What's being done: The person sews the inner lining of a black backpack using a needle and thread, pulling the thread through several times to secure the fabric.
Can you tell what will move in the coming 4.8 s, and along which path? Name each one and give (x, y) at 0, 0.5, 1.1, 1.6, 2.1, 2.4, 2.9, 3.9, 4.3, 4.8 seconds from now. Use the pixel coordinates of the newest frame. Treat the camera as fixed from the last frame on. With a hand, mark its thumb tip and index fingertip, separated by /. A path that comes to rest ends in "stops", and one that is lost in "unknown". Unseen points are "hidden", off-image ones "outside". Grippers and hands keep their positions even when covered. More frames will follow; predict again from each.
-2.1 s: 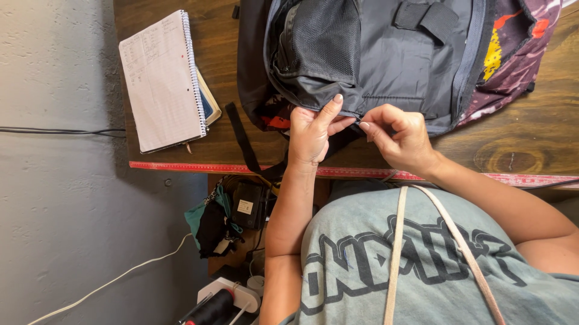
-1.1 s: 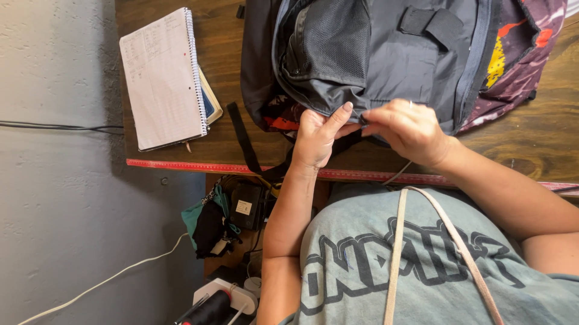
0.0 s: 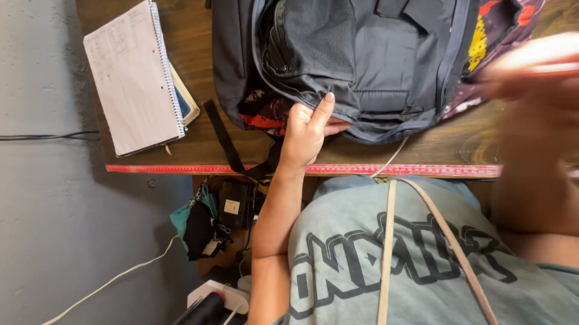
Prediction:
black patterned backpack: (366, 61) (372, 65) (375, 67) (375, 67) (370, 66) (371, 65) (373, 63) (377, 61) (381, 59) (386, 51)
sewing needle with thread: hidden hidden (365, 133) (358, 131) (357, 128) (355, 125) (356, 125) (364, 125) hidden hidden
left hand: (332, 95)/(310, 126) (333, 100)/(341, 99) (345, 109)/(347, 100) (341, 111)/(343, 100) (343, 118)/(335, 102) (341, 118)/(335, 104) (347, 112)/(340, 98) (347, 113)/(340, 98) (352, 119)/(341, 102) (353, 114)/(348, 103)
right hand: (526, 70)/(534, 72) (456, 103)/(453, 105) (373, 134)/(370, 136) (362, 131)/(363, 138) (362, 130)/(362, 137) (361, 126)/(362, 134) (360, 129)/(358, 135) (370, 129)/(371, 131) (368, 129)/(381, 132) (366, 119)/(370, 116)

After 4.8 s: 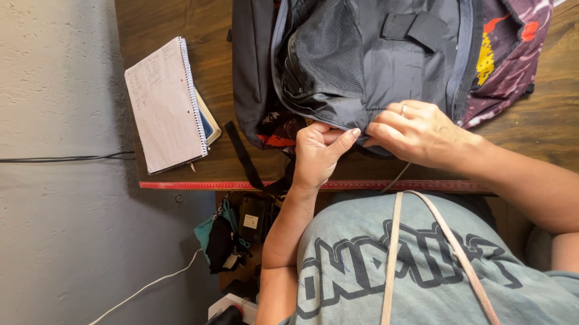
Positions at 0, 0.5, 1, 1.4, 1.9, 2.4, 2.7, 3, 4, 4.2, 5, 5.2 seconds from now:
black patterned backpack: (383, 72) (380, 72) (377, 71) (374, 74) (376, 79) (373, 86) (372, 86) (373, 72) stops
sewing needle with thread: hidden hidden hidden (356, 117) hidden hidden hidden hidden hidden hidden (360, 139) (360, 137)
left hand: (356, 130)/(352, 120) (356, 133)/(354, 127) (353, 128)/(356, 131) (351, 125)/(350, 129) (351, 127)/(351, 131) (338, 121)/(346, 128) (336, 124)/(344, 132) (339, 115)/(346, 122) (345, 116)/(350, 130) (346, 115)/(353, 123) stops
right hand: (366, 135)/(370, 132) (372, 138)/(368, 134) (360, 123)/(366, 115) (364, 104)/(363, 93) (348, 52)/(355, 62) (275, 36)/(264, 70) (231, 80)/(228, 105) (363, 196)/(367, 208) outside (442, 187)/(441, 190) (365, 140)/(363, 144) (364, 138)/(364, 143)

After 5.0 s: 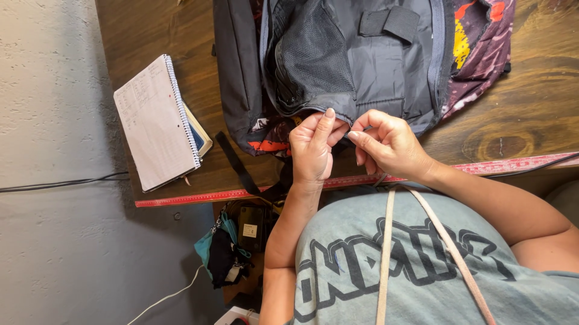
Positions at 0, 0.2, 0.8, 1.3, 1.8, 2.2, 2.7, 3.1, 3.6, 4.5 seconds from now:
black patterned backpack: (356, 70) (355, 69) (355, 69) (353, 68) (349, 57) (353, 71) (355, 71) (353, 73) stops
sewing needle with thread: (347, 135) (347, 133) (346, 125) (346, 124) (346, 122) hidden hidden hidden hidden hidden
left hand: (331, 113)/(338, 116) (330, 114)/(338, 118) (338, 115)/(342, 124) (338, 115)/(342, 122) (337, 118)/(341, 126) (334, 118)/(341, 125) (332, 118)/(340, 124) (332, 117)/(340, 124) (336, 117)/(340, 128) (339, 122)/(339, 134)
right hand: (353, 135)/(351, 139) (352, 133)/(352, 138) (348, 125)/(350, 135) (351, 131)/(349, 130) (337, 107)/(343, 105) (373, 77)/(369, 83) (363, 100)/(362, 105) (361, 114)/(361, 110) (430, 114)/(417, 110) (546, 61)/(530, 51)

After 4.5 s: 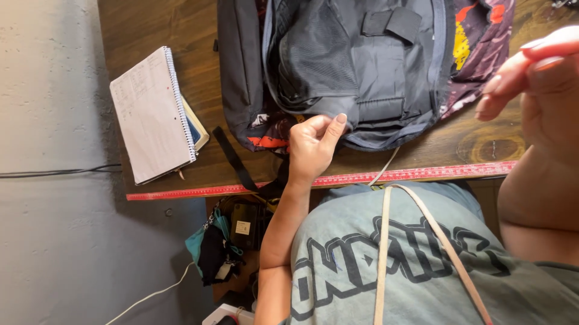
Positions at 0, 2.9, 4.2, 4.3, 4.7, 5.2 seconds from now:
black patterned backpack: (356, 69) (314, 63) stops
sewing needle with thread: hidden hidden (452, 26) outside (352, 91) (382, 58)
left hand: (340, 116)/(340, 129) (551, 123)/outside (381, 116)/(379, 121) (373, 126)/(377, 129) (321, 71)/(333, 62) (357, 89)/(344, 95)
right hand: (541, 60)/(526, 51) outside (458, 27)/(472, 47) outside/(446, 20) (348, 107)/(351, 110) (376, 79)/(377, 85)

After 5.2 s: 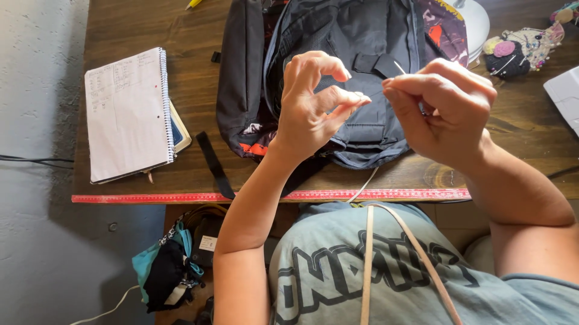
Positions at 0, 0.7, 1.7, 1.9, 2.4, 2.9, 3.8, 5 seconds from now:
black patterned backpack: (348, 59) (348, 59) (348, 59) (348, 59) (348, 59) (348, 59) (343, 85) (302, 86)
sewing needle with thread: (399, 69) (388, 83) hidden hidden hidden hidden hidden hidden
left hand: (368, 96)/(360, 97) (348, 95)/(344, 91) (404, 296)/(406, 290) outside/(378, 313) (396, 303)/(437, 298) (383, 280)/(391, 289) (276, 46)/(270, 60) (324, 115)/(318, 100)
right hand: (392, 84)/(390, 91) (380, 93)/(378, 100) (488, 194)/(500, 204) (522, 216)/(552, 241) (462, 250)/(451, 243) (438, 240)/(426, 233) (410, 96)/(443, 76) (366, 107)/(363, 110)

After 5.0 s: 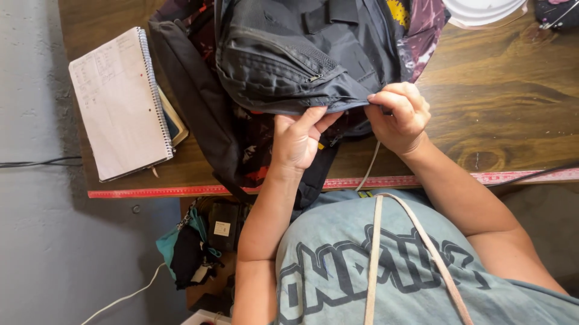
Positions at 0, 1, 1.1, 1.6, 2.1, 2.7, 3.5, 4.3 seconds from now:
black patterned backpack: (294, 72) (298, 62) (297, 61) (300, 61) (301, 63) (296, 62) (298, 59) (302, 64)
sewing needle with thread: hidden (343, 81) (345, 81) (357, 83) (354, 83) (438, 121) hidden (346, 95)
left hand: (324, 103)/(316, 85) (326, 102)/(328, 93) (322, 99)/(324, 89) (325, 99)/(334, 102) (330, 103)/(334, 110) (323, 99)/(330, 96) (341, 102)/(334, 91) (332, 104)/(330, 96)
right hand: (373, 90)/(369, 97) (334, 99)/(336, 106) (343, 117)/(343, 123) (346, 106)/(342, 102) (344, 98)/(345, 101) (425, 139)/(429, 140) (350, 90)/(350, 94) (340, 105)/(344, 105)

